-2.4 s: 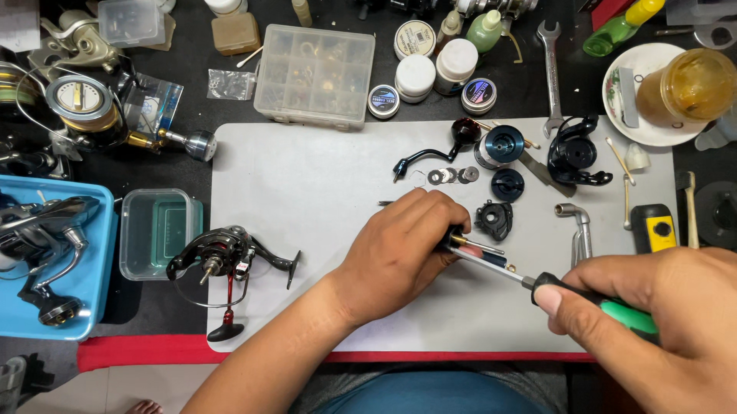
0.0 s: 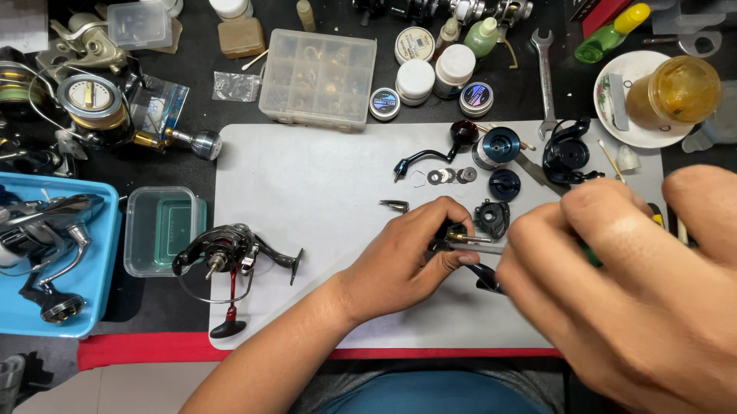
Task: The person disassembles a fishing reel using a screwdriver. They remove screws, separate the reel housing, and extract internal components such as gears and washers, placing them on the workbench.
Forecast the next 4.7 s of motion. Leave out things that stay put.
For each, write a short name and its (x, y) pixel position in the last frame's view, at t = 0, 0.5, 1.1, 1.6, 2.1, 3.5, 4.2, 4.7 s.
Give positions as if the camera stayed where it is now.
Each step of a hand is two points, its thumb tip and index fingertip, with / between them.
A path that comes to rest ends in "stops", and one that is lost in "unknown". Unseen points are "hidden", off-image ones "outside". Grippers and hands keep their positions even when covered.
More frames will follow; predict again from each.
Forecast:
green and black screwdriver: hidden hidden (566, 227) (592, 203) (576, 196) (576, 195) (569, 197) (571, 199)
brass pinion gear: (456, 238) (455, 236) (452, 232) (450, 227) stops
left hand: (475, 252)/(468, 237) (474, 248)/(465, 234) (473, 245)/(463, 228) (470, 240)/(460, 224) stops

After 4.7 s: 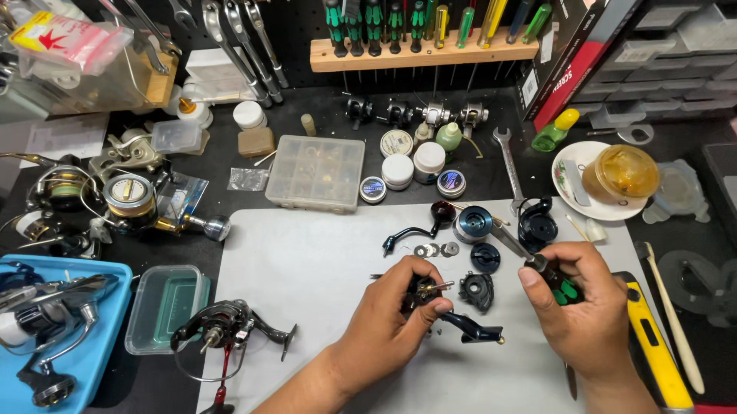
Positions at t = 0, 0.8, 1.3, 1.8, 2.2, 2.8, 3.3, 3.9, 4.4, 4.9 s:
green and black screwdriver: (540, 266) (534, 326) (538, 308) (539, 308) (556, 307) (597, 282) (571, 297) (546, 321) (538, 322) (526, 322)
dark blue fishing reel body: (420, 298) (429, 351) (431, 395) (432, 400) (403, 337) (424, 304) (422, 303) (430, 314) (431, 318) (435, 318)
brass pinion gear: (428, 290) hidden hidden hidden (420, 327) (431, 298) (428, 300) (435, 309) (443, 315) (451, 308)
left hand: (447, 299)/(437, 289) (452, 346)/(441, 351) (426, 358)/(426, 345) (425, 351)/(424, 333) (430, 343)/(416, 331) (456, 296)/(439, 301) (452, 294)/(436, 299) (463, 306)/(445, 307) (462, 322)/(447, 308) (450, 323)/(450, 307)
right hand: (526, 274)/(543, 263) (519, 335)/(515, 322) (525, 315)/(522, 301) (526, 317)/(524, 300) (551, 321)/(540, 300) (591, 297)/(571, 268) (562, 316)/(557, 290) (533, 332)/(546, 309) (449, 326)/(443, 303) (453, 320)/(455, 305)

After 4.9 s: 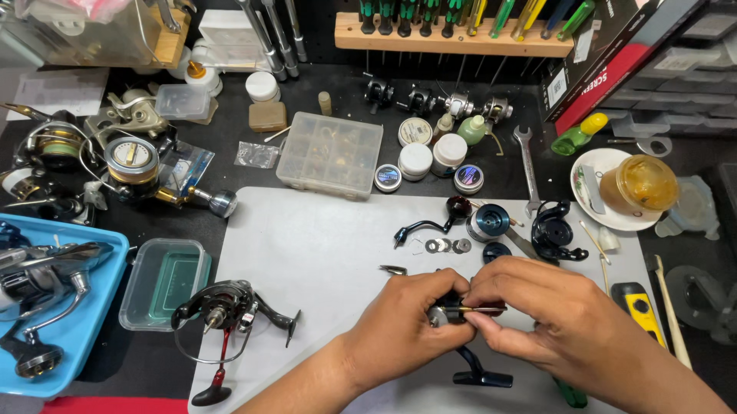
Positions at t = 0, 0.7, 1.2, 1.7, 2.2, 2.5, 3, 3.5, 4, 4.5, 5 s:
dark blue fishing reel body: (448, 317) (448, 316) (451, 319) (454, 319) (453, 321) (452, 319) (453, 319) (450, 316) (447, 315) (432, 303) (392, 268)
small metal bearing sleeve: hidden hidden hidden hidden hidden hidden hidden (477, 312) (489, 310) (542, 301) (464, 348)
brass pinion gear: (465, 309) (468, 306) (473, 311) (475, 313) (481, 315) (481, 313) (483, 316) (487, 312) (475, 310) (460, 295) (414, 253)
round silver drive gear: (436, 316) (438, 315) (442, 318) (444, 320) (444, 322) (442, 319) (444, 319) (441, 316) (437, 314) (422, 303) (384, 273)
left hand: (463, 324)/(465, 308) (470, 318)/(463, 307) (474, 322)/(470, 311) (471, 326)/(470, 312) (474, 327)/(479, 313) (473, 323)/(478, 314) (488, 331)/(482, 317) (471, 327)/(473, 312) (462, 329)/(462, 309) (454, 311)/(451, 294) (428, 260)/(412, 258)
right hand: (471, 322)/(474, 307) (474, 316)/(480, 308) (482, 319)/(488, 316) (483, 316)/(488, 320) (495, 318)/(507, 323) (498, 316)/(504, 322) (496, 312)/(502, 330) (493, 325)/(481, 298) (487, 325)/(486, 307) (544, 316)/(546, 296) (464, 365)/(463, 351)

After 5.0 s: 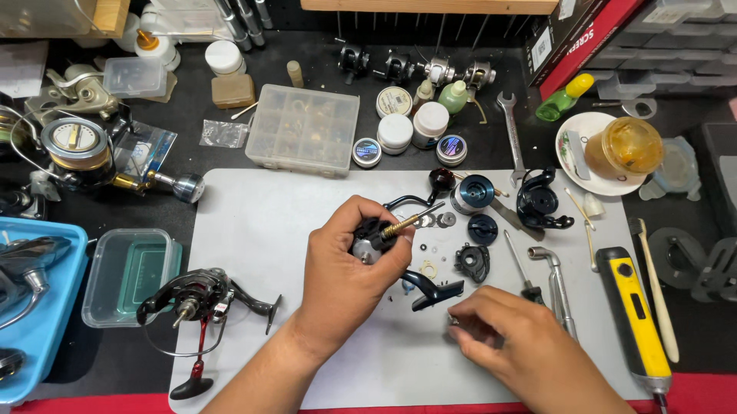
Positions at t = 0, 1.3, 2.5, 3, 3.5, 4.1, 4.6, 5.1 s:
dark blue fishing reel body: (374, 245) (424, 290) (416, 288) (429, 303) (434, 307) (422, 298) (426, 296) (422, 291)
brass pinion gear: (397, 228) (459, 285) (455, 280) (459, 299) (469, 306) (510, 303) (508, 299) (486, 290)
round silver drive gear: (366, 251) (414, 292) (406, 289) (420, 303) (425, 307) (412, 298) (415, 296) (411, 291)
left hand: (412, 234)/(395, 233) (444, 298)/(436, 282) (440, 295)/(432, 277) (451, 317)/(458, 296) (459, 322)/(456, 306) (455, 309)/(445, 296) (475, 307)/(476, 278) (463, 296)/(463, 282)
right hand: (453, 338)/(451, 324) (474, 298)/(475, 283) (526, 297)/(518, 275) (473, 315)/(465, 295) (475, 321)/(476, 312) (523, 321)/(521, 309) (511, 312)/(499, 304) (483, 301)/(473, 293)

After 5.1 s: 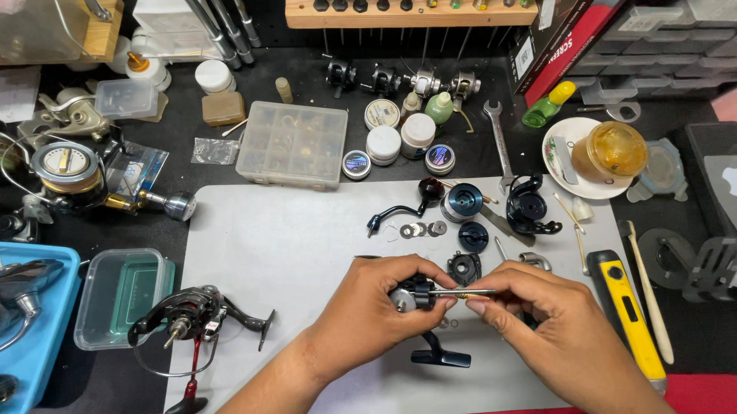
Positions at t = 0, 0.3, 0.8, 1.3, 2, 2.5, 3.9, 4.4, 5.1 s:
dark blue fishing reel body: (412, 300) (414, 303) (388, 265) (400, 257) (445, 303) (441, 298) (439, 287) stops
brass pinion gear: (477, 297) (475, 301) (480, 313) (461, 311) hidden hidden hidden hidden hidden
round silver drive gear: (402, 300) (404, 304) (379, 272) (397, 258) (443, 303) (440, 300) (439, 287) (443, 288) (450, 290)
left hand: (453, 304)/(453, 289) (452, 307)/(451, 293) (430, 257)/(411, 261) (385, 227)/(420, 232) (435, 270)/(463, 278) (423, 255)/(473, 263) (416, 250)/(444, 213) (432, 269)/(432, 198) (438, 280)/(428, 204)
right hand: (475, 307)/(464, 300) (473, 309)/(463, 301) (476, 324)/(466, 316) (468, 320)/(465, 307) (480, 248)/(455, 226) (483, 255)/(466, 252) (470, 227)/(458, 205) (451, 302)/(456, 290) (455, 297)/(470, 295)

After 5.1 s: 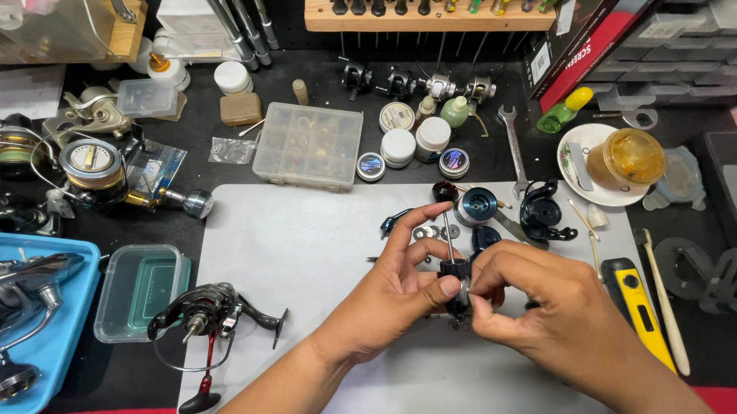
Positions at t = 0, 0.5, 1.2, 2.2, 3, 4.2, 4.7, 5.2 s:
green and black screwdriver: (534, 306) (534, 306) (534, 306) (534, 306) (534, 306) (534, 306) (543, 314) (536, 364)
dark blue fishing reel body: (455, 287) (458, 286) (449, 279) (422, 279) (412, 280) (433, 304) (418, 282) (408, 327)
round silver drive gear: (466, 292) (470, 290) (517, 281) (460, 274) (501, 310) hidden (503, 311) (503, 311)
left hand: (456, 282)/(445, 206) (457, 281)/(452, 215) (436, 254)/(443, 204) (459, 279)/(454, 265) (402, 235)/(430, 257) (437, 265)/(462, 290) (397, 253)/(441, 222) (402, 336)/(417, 266)
right hand: (471, 300)/(487, 298) (477, 296)/(495, 299) (531, 280)/(541, 274) (474, 299)/(468, 275) (506, 314)/(511, 303) (523, 268)/(508, 230) (541, 336)/(547, 299) (547, 386)/(529, 343)

